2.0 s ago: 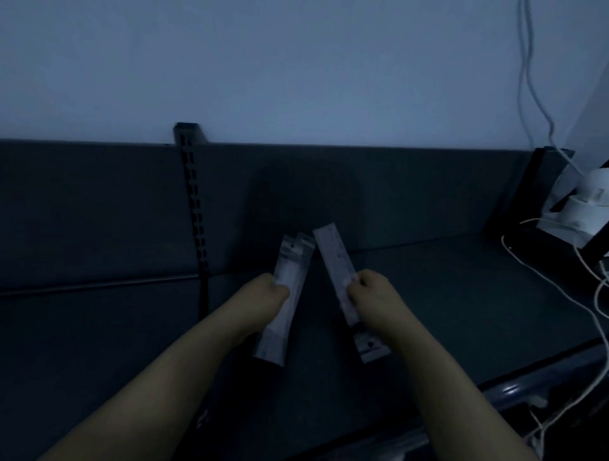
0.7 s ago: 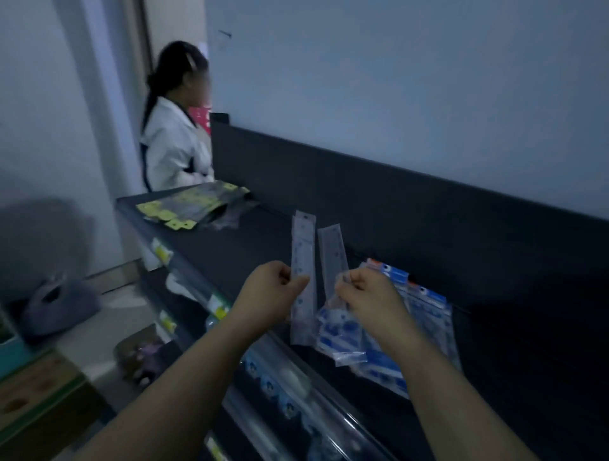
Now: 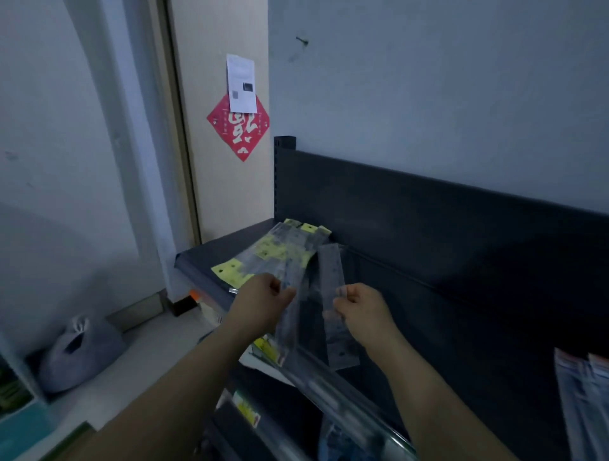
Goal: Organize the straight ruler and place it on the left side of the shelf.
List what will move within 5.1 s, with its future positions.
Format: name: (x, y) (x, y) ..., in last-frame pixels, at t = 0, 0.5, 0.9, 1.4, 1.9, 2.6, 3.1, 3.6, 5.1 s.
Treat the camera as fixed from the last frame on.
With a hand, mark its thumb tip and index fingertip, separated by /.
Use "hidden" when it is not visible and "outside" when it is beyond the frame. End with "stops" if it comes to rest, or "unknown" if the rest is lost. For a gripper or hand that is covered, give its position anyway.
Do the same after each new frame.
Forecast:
bunch of clear-sleeved rulers: (290, 295) (284, 258) (287, 254) (287, 254) (283, 251) (279, 228) (290, 224) (294, 250) (256, 222)
clear-sleeved ruler: (335, 304) (303, 261) (301, 259) (299, 257) (297, 256) (314, 227) (289, 256) (287, 245) hidden
pile of yellow-tagged rulers: (269, 254) (269, 254) (283, 263) (276, 257) (272, 255) (259, 248) stops
left hand: (292, 283)/(271, 297) (280, 246)/(265, 238) (287, 265)/(276, 238) (281, 245)/(274, 238) (278, 249)/(271, 238) (255, 222)/(259, 230) (260, 222)/(263, 226) (267, 246)/(272, 232) (250, 227)/(253, 228)
right hand: (337, 300)/(333, 299) (304, 259)/(308, 257) (292, 267)/(317, 250) (309, 256)/(321, 251) (289, 262)/(299, 272) (324, 249)/(317, 248) (313, 253)/(318, 244) (316, 240)/(325, 234) (283, 248)/(300, 256)

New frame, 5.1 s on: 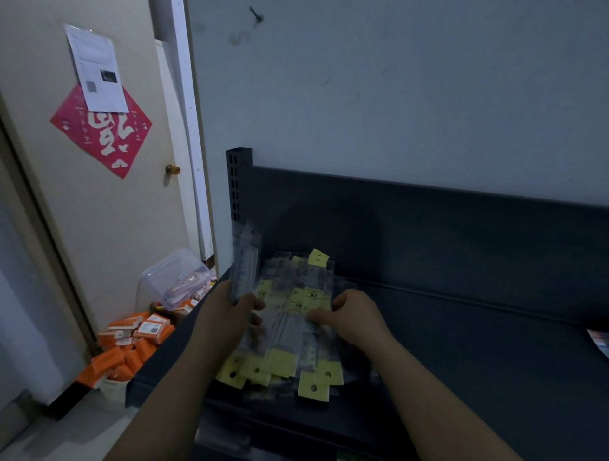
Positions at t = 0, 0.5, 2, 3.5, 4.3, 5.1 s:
bunch of clear-sleeved rulers: (245, 280) (266, 287) (264, 284) (271, 300) (291, 303) (316, 292)
clear-sleeved ruler: hidden hidden hidden hidden (395, 319) (387, 301)
clear-sleeved ruler: hidden hidden hidden hidden (378, 333) (399, 346)
left hand: (251, 296)/(254, 295) (283, 321)/(266, 306) (267, 290)/(273, 294) (278, 307)/(285, 304) (295, 306)/(305, 304) (332, 298)/(336, 301)
right hand: (307, 311)/(342, 317) (322, 303)/(335, 298) (376, 316)/(377, 321) (338, 314)/(361, 296) (406, 333)/(410, 330) (416, 303)/(417, 302)

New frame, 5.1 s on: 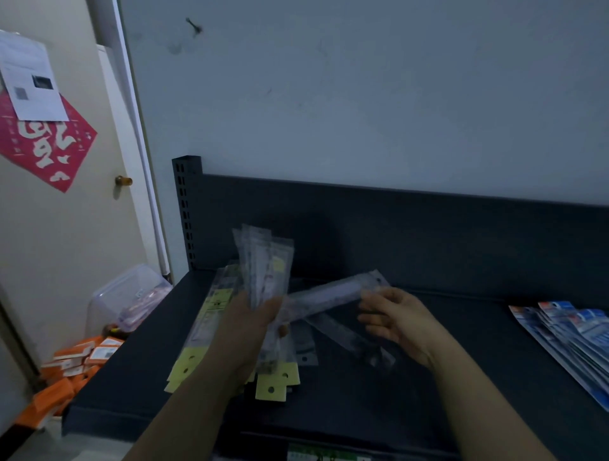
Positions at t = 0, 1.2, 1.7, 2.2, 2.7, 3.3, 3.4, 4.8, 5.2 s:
bunch of clear-sleeved rulers: (265, 293) (266, 302) (265, 315) (244, 314) (248, 314) (278, 311) (288, 314) (175, 320) (167, 315)
clear-sleeved ruler: (347, 337) (343, 328) (286, 300) hidden hidden hidden hidden hidden hidden
clear-sleeved ruler: (303, 335) (303, 335) (303, 335) (340, 326) (347, 322) (370, 315) (353, 311) hidden hidden
left hand: (281, 298)/(285, 300) (272, 290)/(287, 312) (274, 324)/(283, 320) (250, 314)/(266, 311) (254, 312)/(270, 309) (286, 315)/(299, 313) (298, 319)/(305, 312) (198, 324)/(193, 326) (189, 322)/(185, 322)
right hand: (359, 295)/(363, 295) (374, 330)/(370, 327) (320, 313)/(322, 294) (365, 329)/(338, 318) (348, 328)/(349, 314) (356, 306)/(357, 318) (342, 302)/(338, 308) (309, 327)/(311, 333) (290, 317)/(286, 323)

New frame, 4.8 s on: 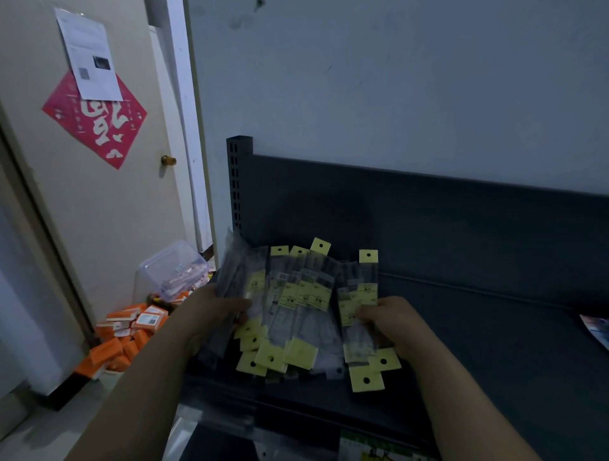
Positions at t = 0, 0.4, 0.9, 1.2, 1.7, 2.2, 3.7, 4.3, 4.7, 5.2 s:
bunch of clear-sleeved rulers: (228, 297) (221, 292) (221, 291) (221, 289) (211, 293) (221, 270) (428, 327) (444, 318) (448, 332) (495, 318)
pile of yellow-tagged rulers: (303, 314) (294, 311) (277, 308) (276, 310) (274, 311) (283, 308) stops
left hand: (249, 302)/(245, 305) (240, 300)/(236, 300) (245, 300)/(237, 294) (237, 297)/(236, 293) (225, 300)/(224, 296) (220, 258)/(233, 267) (419, 326)/(415, 308) (434, 319)/(433, 304) (441, 330)/(440, 320) (491, 312)/(488, 305)
right hand: (357, 316)/(358, 323) (338, 305)/(334, 310) (313, 301)/(305, 291) (323, 292)/(316, 290) (319, 296)/(320, 295) (324, 285)/(320, 285) (488, 348)/(485, 330) (516, 338)/(503, 316) (520, 348)/(510, 329) (570, 329)/(555, 310)

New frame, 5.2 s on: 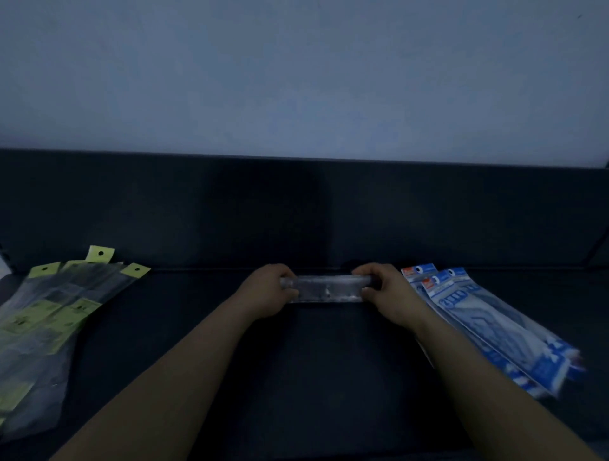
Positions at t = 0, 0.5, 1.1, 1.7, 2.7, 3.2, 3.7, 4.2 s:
bunch of clear-sleeved rulers: (328, 289) (324, 279) (322, 298) (320, 313) stops
yellow-tagged ruler: hidden hidden hidden hidden hidden (73, 326) (95, 276) (61, 299)
yellow-tagged ruler: hidden hidden hidden hidden hidden (21, 336) outside outside
left hand: (297, 290)/(296, 283) (311, 285)/(310, 257) (323, 319)/(305, 284) (327, 373)/(304, 318) outside (26, 336)/(10, 338) outside outside
right hand: (364, 291)/(352, 275) (343, 284)/(339, 260) (338, 317)/(344, 281) (342, 356)/(348, 306) (116, 341)/(131, 306) (62, 317)/(74, 331) (93, 261)/(92, 277) (62, 288)/(53, 298)

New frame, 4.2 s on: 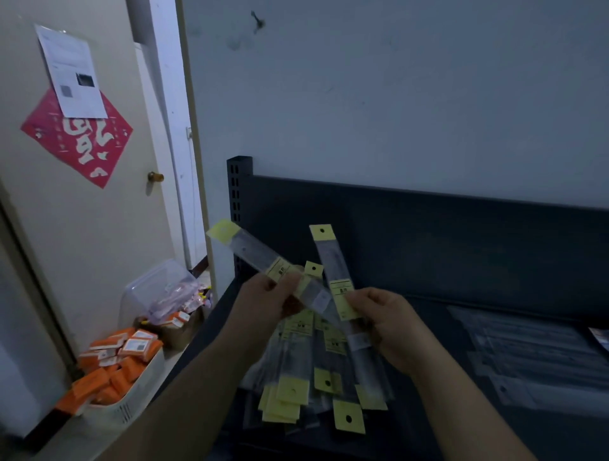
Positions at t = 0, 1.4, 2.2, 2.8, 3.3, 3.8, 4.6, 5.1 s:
pile of yellow-tagged rulers: (309, 356) (309, 356) (309, 356) (300, 345) (297, 345) (305, 349) stops
yellow-tagged ruler: (344, 304) (261, 325) (262, 319) hidden hidden hidden hidden hidden
yellow-tagged ruler: (284, 274) (258, 321) (259, 314) hidden hidden hidden hidden hidden
yellow-tagged ruler: (362, 366) (351, 323) (264, 323) hidden hidden hidden hidden hidden
clear-sleeved ruler: hidden hidden hidden hidden hidden hidden (219, 337) (232, 336)
left hand: (296, 275)/(308, 282) (255, 287)/(281, 315) (277, 272)/(294, 297) (277, 326)/(260, 299) (294, 345)/(288, 311) (296, 341)/(261, 335) (219, 310)/(227, 334) (236, 306)/(249, 316)
right hand: (345, 295)/(338, 303) (367, 338)/(352, 335) (344, 334)/(347, 341) (303, 348)/(326, 305) (312, 333)/(310, 305) (339, 343)/(342, 314) (334, 340)/(341, 309) (290, 349)/(328, 356)

